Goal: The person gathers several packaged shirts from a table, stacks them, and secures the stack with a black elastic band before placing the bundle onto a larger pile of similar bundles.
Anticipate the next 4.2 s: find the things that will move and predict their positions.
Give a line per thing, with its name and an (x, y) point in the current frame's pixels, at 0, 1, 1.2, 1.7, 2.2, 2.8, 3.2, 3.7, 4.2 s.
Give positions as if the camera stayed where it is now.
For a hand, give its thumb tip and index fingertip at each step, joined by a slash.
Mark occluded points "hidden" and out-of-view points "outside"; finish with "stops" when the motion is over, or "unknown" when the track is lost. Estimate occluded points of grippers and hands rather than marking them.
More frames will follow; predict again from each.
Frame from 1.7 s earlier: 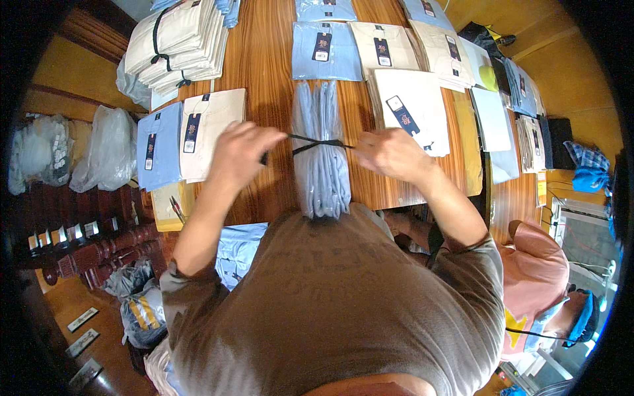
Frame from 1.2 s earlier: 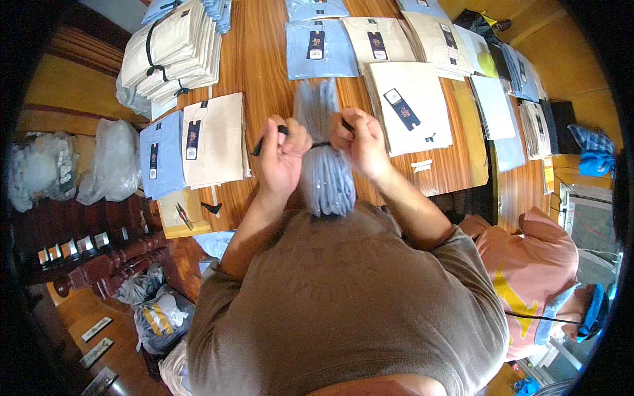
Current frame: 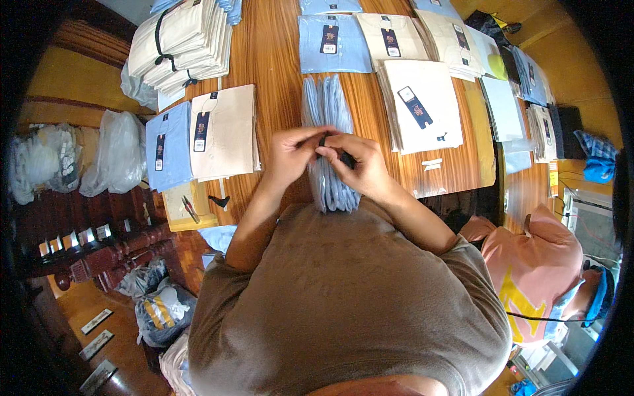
black elastic band: (327, 146) (339, 135) (329, 144) (339, 150) (341, 146) (339, 146) (329, 145) (336, 146) (333, 142)
left hand: (319, 136)/(328, 127) (332, 133)/(336, 132) (338, 141)/(341, 135) (339, 158)/(336, 152) (341, 155)/(341, 145) (329, 160)/(338, 145) (321, 161)/(333, 152) (330, 149)/(332, 151) (328, 145)/(333, 136)
right hand: (322, 152)/(327, 145) (352, 152)/(361, 144) (349, 144)/(356, 137) (348, 145)/(358, 142) (342, 121)/(350, 123) (345, 147)/(343, 140) (338, 154)/(337, 144) (341, 146)/(334, 144) (341, 143)/(340, 136)

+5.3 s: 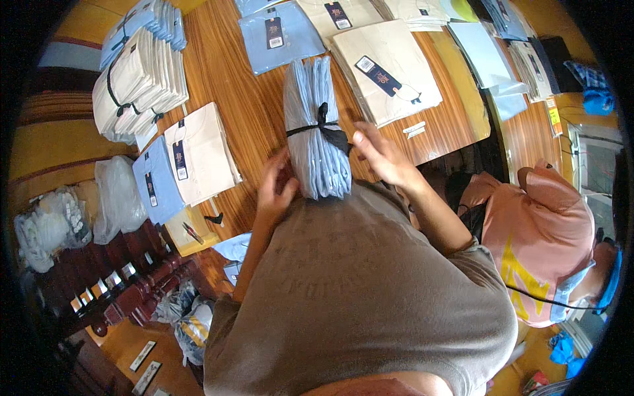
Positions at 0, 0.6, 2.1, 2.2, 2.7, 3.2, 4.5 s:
bundle of packaged blue shirts: (317, 131) (275, 136) (281, 151) (281, 151) (289, 157) (307, 151) (311, 146)
black elastic band: (322, 126) (267, 128) (284, 148) (284, 148) (295, 144) (309, 152) (318, 156)
small thread snips: (192, 233) (192, 233) (192, 233) (192, 233) (192, 233) (197, 229) (345, 199)
left hand: (294, 176)/(278, 149) (273, 184)/(263, 163) (290, 176)/(272, 148) (290, 174)/(272, 147) (266, 165)/(248, 143) (201, 227)/(194, 235) (344, 199)/(345, 198)
right hand: (349, 142)/(355, 136) (305, 141)/(317, 102) (298, 153)/(291, 128) (297, 152)/(291, 128) (298, 138)/(294, 116) (322, 202)/(345, 179) (366, 173)/(351, 183)

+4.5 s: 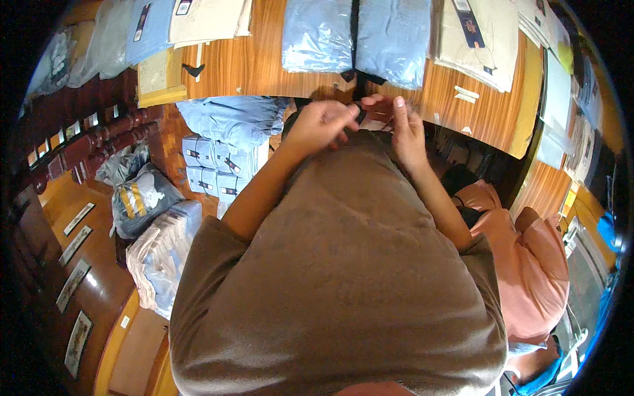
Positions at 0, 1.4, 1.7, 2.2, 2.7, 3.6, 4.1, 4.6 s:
left hand: (357, 110)/(355, 111) (355, 93)/(361, 103) (356, 95)/(361, 104) (359, 94)/(364, 106) (362, 97)/(364, 109) (362, 95)/(365, 109) (360, 95)/(363, 109) (365, 98)/(366, 111)
right hand: (399, 97)/(373, 98) (353, 87)/(361, 96) (352, 88)/(363, 94) (352, 89)/(369, 96) (355, 90)/(371, 96) (355, 89)/(371, 98) (354, 92)/(366, 101) (358, 93)/(367, 103)

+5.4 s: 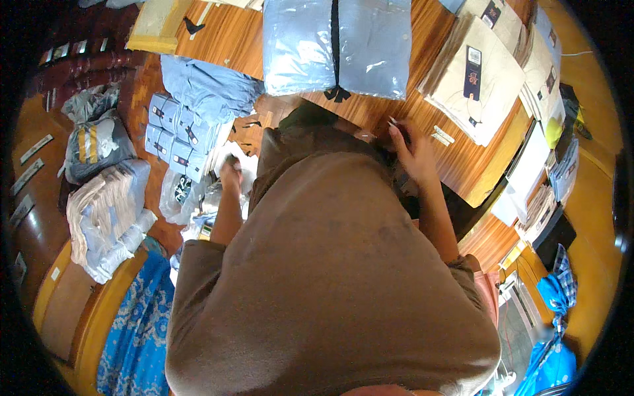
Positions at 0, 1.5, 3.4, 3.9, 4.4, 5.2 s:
black elastic band: (336, 59) (333, 46) (344, 45) (336, 47) (351, 54) hidden
small thread snips: (397, 128) hidden (424, 114) stops
left hand: (229, 149)/(237, 151) (270, 25)/(262, 19) (272, 38)/outside (277, 45)/(271, 33) (306, 12)/(295, 11) unknown
right hand: (389, 131)/(391, 128) (386, 25)/(417, 17) (323, 127)/(328, 98) (386, 70)/(416, 55) (380, 79)/(381, 80) unknown

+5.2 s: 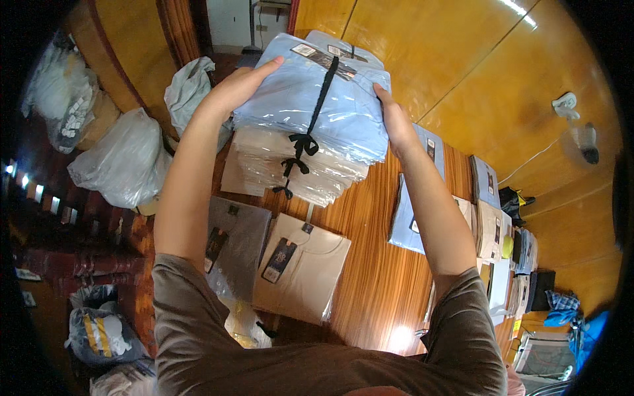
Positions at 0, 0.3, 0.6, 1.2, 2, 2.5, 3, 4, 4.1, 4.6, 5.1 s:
black elastic band: (318, 107) (317, 107) (320, 104) (324, 104) (327, 89) stops
small thread snips: (431, 333) (431, 333) (431, 333) (431, 333) (431, 333) (431, 333) (418, 331) (263, 339) (235, 332) (232, 327) (232, 327)
left hand: (279, 61)/(266, 72) (275, 58)/(277, 70) (264, 53)/(268, 64) (245, 55)/(253, 64) (356, 334)/(355, 329) (338, 312)/(335, 292) (324, 299)/(308, 281) (248, 324)/(252, 319) (222, 315)/(221, 310) (213, 322)/(199, 317) (391, 307)/(388, 290)
right hand: (376, 84)/(366, 98) (384, 82)/(372, 98) (387, 86)/(373, 106) (403, 95)/(379, 113) (398, 338)/(401, 324) (421, 335)/(425, 325) (412, 330)/(418, 323) (319, 352)/(315, 340) (333, 348)/(330, 338) (482, 274)/(482, 268) (495, 198)/(496, 204)

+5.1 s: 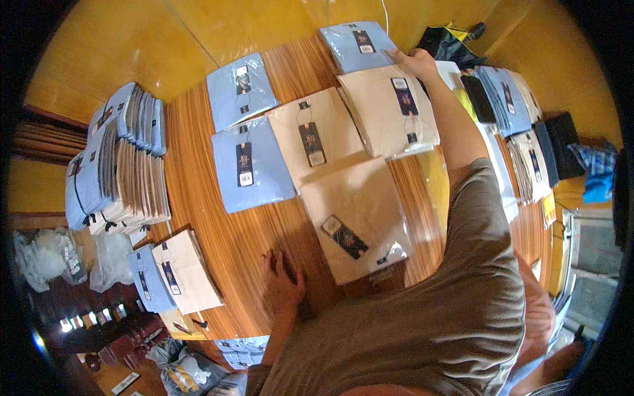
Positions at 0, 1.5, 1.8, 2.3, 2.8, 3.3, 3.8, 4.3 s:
packaged blue shirt with tag: (359, 46) (247, 259) (289, 299) (286, 301) (194, 191) (191, 183) stops
left hand: (298, 269)/(279, 254) (285, 288)/(284, 257) (276, 306)/(279, 295) (272, 307)/(266, 287) (247, 294)/(255, 290) (257, 225)/(230, 204) (244, 219)/(221, 205) (247, 222)/(222, 208)
right hand: (390, 53)/(410, 58) (299, 266)/(300, 248) (318, 312)/(328, 297) (317, 308)/(322, 296) (227, 197)/(231, 180) (277, 84)/(284, 71) (379, 59)/(401, 58) (389, 47)/(402, 39)

